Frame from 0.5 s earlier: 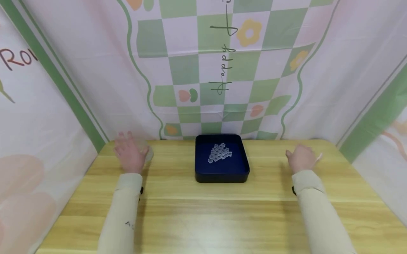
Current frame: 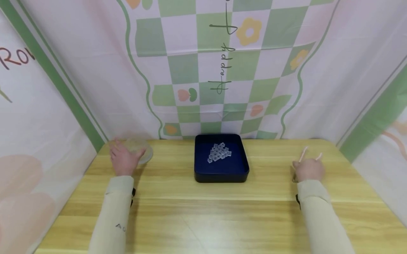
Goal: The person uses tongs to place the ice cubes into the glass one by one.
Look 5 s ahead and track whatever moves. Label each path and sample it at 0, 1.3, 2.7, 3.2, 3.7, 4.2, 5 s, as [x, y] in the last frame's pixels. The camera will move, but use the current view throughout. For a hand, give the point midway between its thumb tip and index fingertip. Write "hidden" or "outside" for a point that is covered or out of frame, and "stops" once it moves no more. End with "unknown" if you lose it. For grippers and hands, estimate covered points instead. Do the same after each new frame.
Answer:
clear drinking glass: [139, 151] [141, 151] [141, 151] [146, 151] [150, 152] [159, 153] [169, 153]
pink tongs: [309, 159] [310, 161] [270, 139] [257, 139] [252, 142] [250, 144] [244, 150]
left hand: [139, 145] [145, 148] [146, 148] [151, 149] [155, 147] [165, 148] [177, 149]
right hand: [307, 169] [317, 174] [281, 145] [270, 143] [266, 144] [264, 145] [259, 150]

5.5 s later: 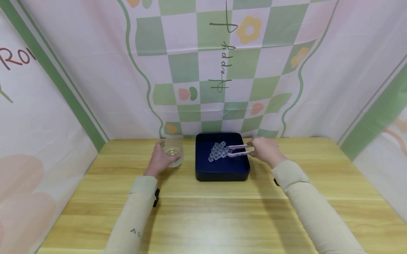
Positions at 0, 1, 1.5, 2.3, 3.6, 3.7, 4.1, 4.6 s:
pink tongs: [242, 150] [241, 151] [242, 150] [242, 142] [206, 145] [204, 146] [200, 147] [200, 148]
clear ice cube: [230, 152] [229, 152] [230, 150] [228, 140] [190, 143] [189, 143] [186, 145] hidden
right hand: [257, 150] [257, 152] [258, 151] [258, 143] [221, 148] [219, 148] [215, 149] [215, 150]

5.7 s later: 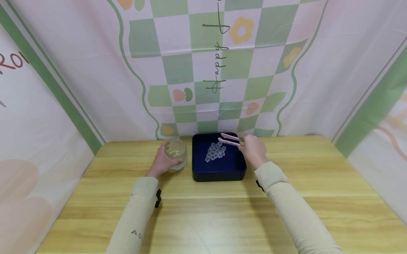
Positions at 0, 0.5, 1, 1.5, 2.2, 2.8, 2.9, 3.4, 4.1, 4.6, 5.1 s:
pink tongs: [233, 140] [235, 145] [236, 147] [234, 149] [235, 147] [234, 140] [234, 139] [224, 135] [199, 145] [196, 148] [195, 149]
clear ice cube: [224, 148] [224, 148] [224, 148] [224, 148] [224, 147] [222, 137] [221, 135] [210, 131] [184, 142] [182, 145] hidden
right hand: [247, 144] [249, 149] [252, 151] [250, 151] [251, 150] [247, 142] [247, 141] [238, 138] [214, 146] [211, 149] [210, 149]

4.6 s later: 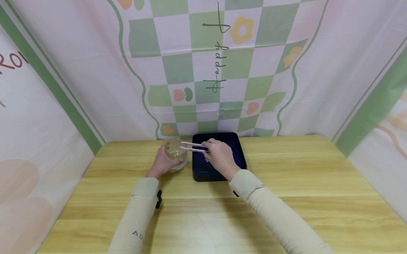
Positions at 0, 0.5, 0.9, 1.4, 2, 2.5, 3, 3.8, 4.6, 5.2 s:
pink tongs: [196, 147] [195, 149] [199, 145] [216, 140] [233, 145] [234, 151] [233, 153] [233, 155] [236, 151] [226, 141]
clear ice cube: [221, 154] [221, 154] [221, 154] [221, 154] [221, 154] [221, 154] [221, 154] [221, 154] [224, 150] [213, 137]
right hand: [211, 149] [210, 149] [214, 147] [231, 142] [248, 146] [249, 152] [249, 153] [249, 156] [252, 154] [242, 144]

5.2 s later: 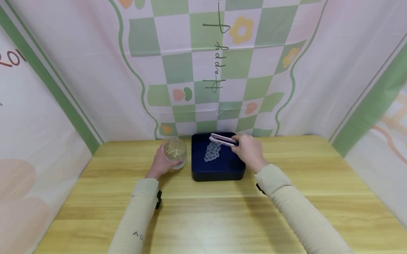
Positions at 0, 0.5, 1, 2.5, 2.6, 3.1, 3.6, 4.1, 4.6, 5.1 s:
pink tongs: [225, 140] [205, 143] [194, 150] [224, 136] [225, 137] [227, 142] [228, 143] stops
clear ice cube: [212, 137] [191, 139] [180, 147] hidden hidden hidden hidden hidden hidden hidden
right hand: [240, 144] [219, 146] [209, 153] [238, 139] [239, 140] [241, 145] [244, 148] stops

